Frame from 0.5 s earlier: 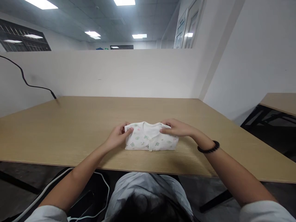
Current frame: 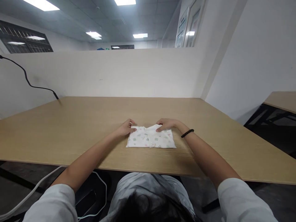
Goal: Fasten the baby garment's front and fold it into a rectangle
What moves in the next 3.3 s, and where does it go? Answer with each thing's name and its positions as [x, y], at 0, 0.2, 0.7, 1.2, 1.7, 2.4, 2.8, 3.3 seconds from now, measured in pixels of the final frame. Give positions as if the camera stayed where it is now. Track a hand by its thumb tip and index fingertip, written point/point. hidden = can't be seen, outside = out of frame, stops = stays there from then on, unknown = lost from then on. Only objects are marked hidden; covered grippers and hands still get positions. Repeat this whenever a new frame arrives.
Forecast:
white patterned baby garment: [151, 137] [151, 138] [150, 137] [148, 138] [148, 137] [148, 136] [149, 131] [150, 131]
left hand: [136, 130]/[134, 125] [136, 130]/[137, 123] [152, 152]/[146, 134] [129, 141]/[127, 138] [127, 141]/[126, 144] [149, 140]/[146, 131] [148, 131]/[143, 124] [135, 127]/[128, 122]
right hand: [157, 133]/[157, 131] [154, 128]/[153, 122] [149, 138]/[146, 131] [161, 126]/[161, 122] [166, 129]/[166, 129] [149, 138]/[147, 130] [151, 131]/[151, 124] [166, 124]/[168, 120]

